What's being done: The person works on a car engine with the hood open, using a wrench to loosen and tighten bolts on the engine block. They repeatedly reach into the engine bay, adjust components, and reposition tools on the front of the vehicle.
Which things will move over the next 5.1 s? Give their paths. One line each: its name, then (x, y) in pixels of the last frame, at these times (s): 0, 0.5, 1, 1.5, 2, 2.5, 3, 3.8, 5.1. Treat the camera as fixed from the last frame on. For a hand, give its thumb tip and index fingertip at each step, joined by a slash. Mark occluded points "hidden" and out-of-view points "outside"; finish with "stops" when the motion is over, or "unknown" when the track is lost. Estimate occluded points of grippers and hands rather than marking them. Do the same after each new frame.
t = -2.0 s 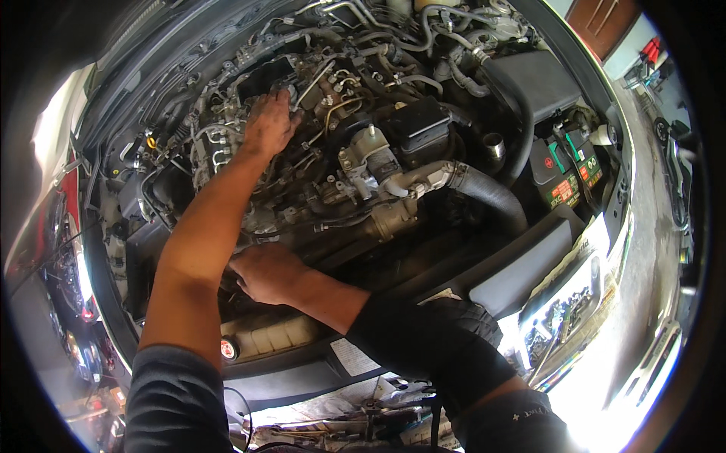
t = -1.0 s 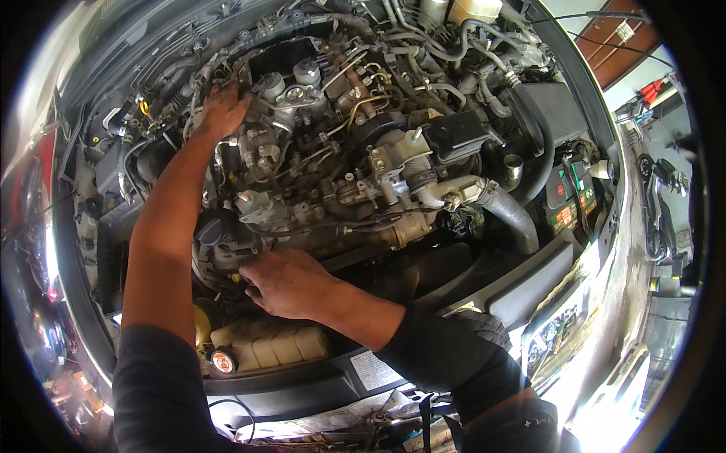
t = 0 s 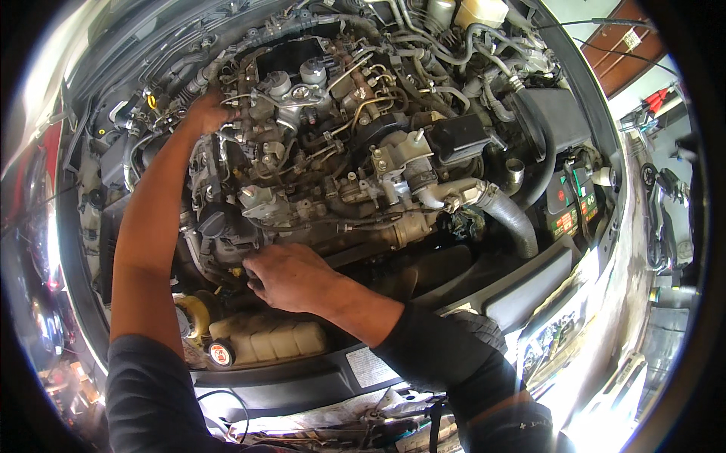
left hand: (236, 110)/(222, 98) (228, 97)/(217, 99) (231, 98)/(223, 99) (237, 98)/(230, 98) stops
right hand: (253, 285)/(255, 270) (255, 286)/(256, 270) (254, 284)/(257, 268) (267, 151)/(281, 140) (270, 95)/(273, 76) (271, 93)/(268, 77) (271, 96)/(263, 76) (249, 45)/(250, 49) (272, 97)/(274, 76)

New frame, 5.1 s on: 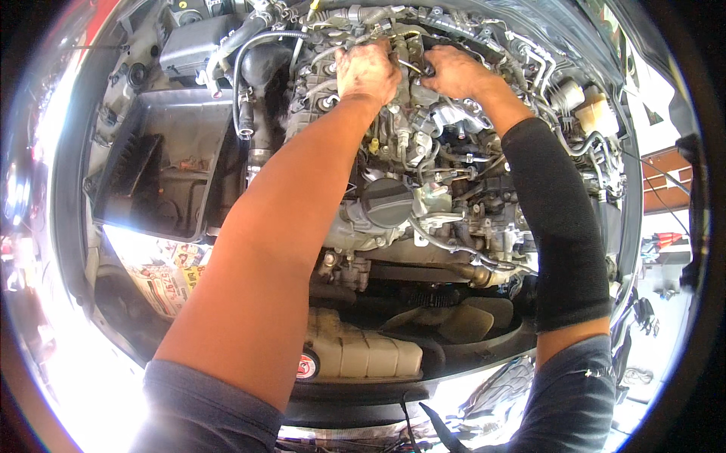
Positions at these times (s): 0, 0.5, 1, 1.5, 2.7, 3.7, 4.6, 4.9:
bent metal fuel pipe: (448, 103) (449, 100) (451, 99) (449, 102) (423, 89) (442, 103) stops
left hand: (396, 58)/(385, 55) (395, 58)/(385, 50) (394, 54)/(383, 46) (393, 55)/(382, 51) (362, 50)/(350, 33) (387, 54)/(377, 52) stops
right hand: (422, 81)/(429, 61) (424, 78)/(429, 62) (424, 55)/(437, 47) (484, 115)/(494, 104) (567, 368)/(573, 363) (514, 97)/(518, 110) (514, 99)/(521, 102) (514, 98)/(523, 103)

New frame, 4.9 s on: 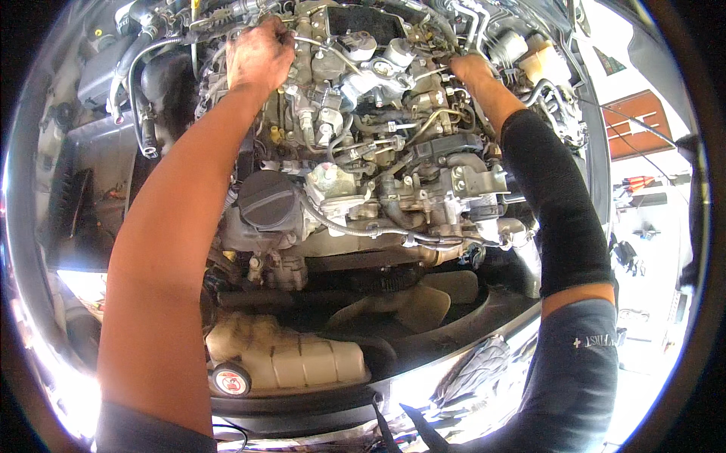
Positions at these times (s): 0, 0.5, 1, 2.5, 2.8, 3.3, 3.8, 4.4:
right hand: (447, 60)/(459, 64) (452, 59)/(455, 65) (451, 58)/(457, 64) (412, 98)/(398, 64) (412, 89)/(403, 62) (412, 95)/(403, 68) stops

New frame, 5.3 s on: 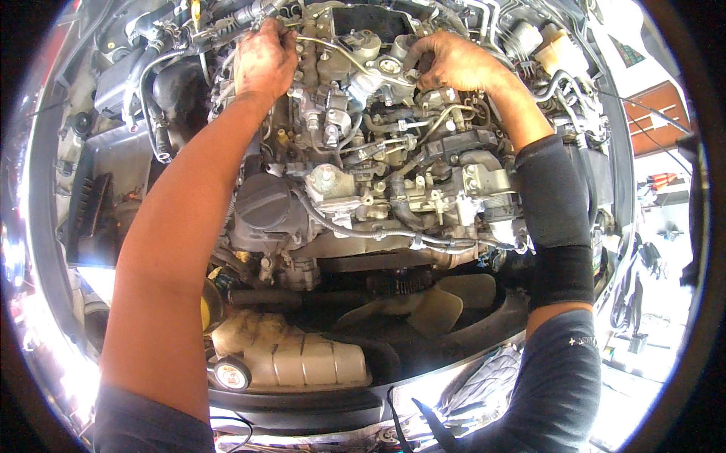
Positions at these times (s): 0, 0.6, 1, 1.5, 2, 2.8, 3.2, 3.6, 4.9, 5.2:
bent metal fuel pipe: (366, 72) (364, 72) (364, 72) (365, 69) (368, 69) (380, 83) (249, 446) hidden hidden hidden
left hand: (294, 34)/(279, 32) (292, 36)/(280, 35) (291, 35)/(277, 35) (295, 36)/(282, 35) (297, 31)/(281, 32) (292, 50)/(283, 49) (109, 383)/(118, 373) unknown
right hand: (423, 84)/(412, 67) (425, 85)/(420, 59) (427, 83)/(417, 62) (426, 90)/(420, 67) (435, 89)/(435, 81) (457, 77)/(465, 69) (356, 391)/(385, 376) (245, 444)/(222, 426) (559, 316)/(575, 290) (440, 86)/(456, 60)

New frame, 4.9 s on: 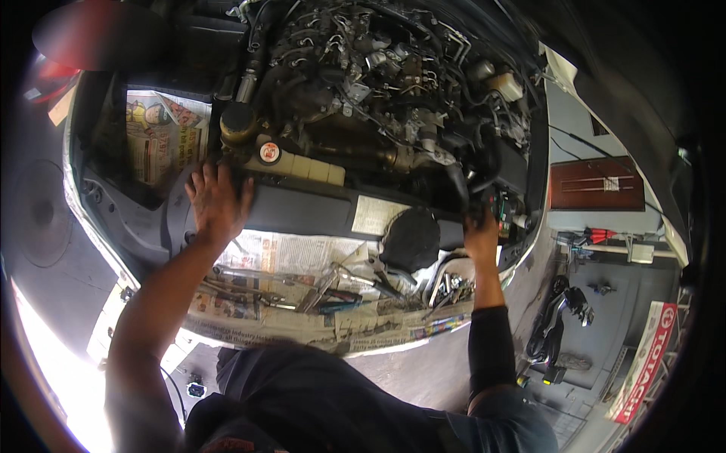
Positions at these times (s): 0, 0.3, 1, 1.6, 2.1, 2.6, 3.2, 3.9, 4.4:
left hand: (246, 182)/(221, 162) (243, 192)/(224, 165) (244, 193)/(224, 166) (245, 192)/(223, 168) (245, 193)/(225, 167) (244, 194)/(225, 166) (244, 194)/(227, 165) (232, 184)/(212, 160) (236, 191)/(207, 172)
right hand: (466, 212)/(477, 199) (414, 72)/(427, 63) (402, 70)/(405, 57) (402, 70)/(404, 57) (402, 69)/(404, 58) (404, 67)/(406, 57) (404, 62)/(410, 50) (464, 267)/(470, 263) (470, 158)/(472, 152)

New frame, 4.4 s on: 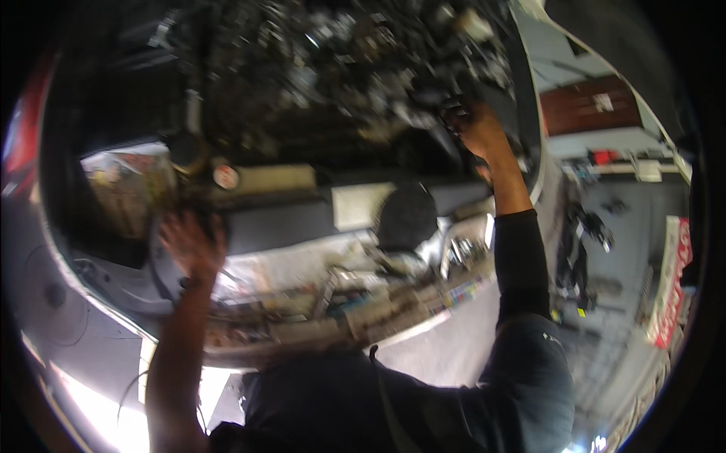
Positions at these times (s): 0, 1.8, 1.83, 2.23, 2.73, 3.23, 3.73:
left hand: (214, 219)/(182, 210) (225, 230)/(200, 209) stops
right hand: (449, 114)/(451, 107) (304, 15)/(312, 11) (305, 15)/(312, 10) (307, 9)/(313, 3) (309, 8)/(310, 4) stops

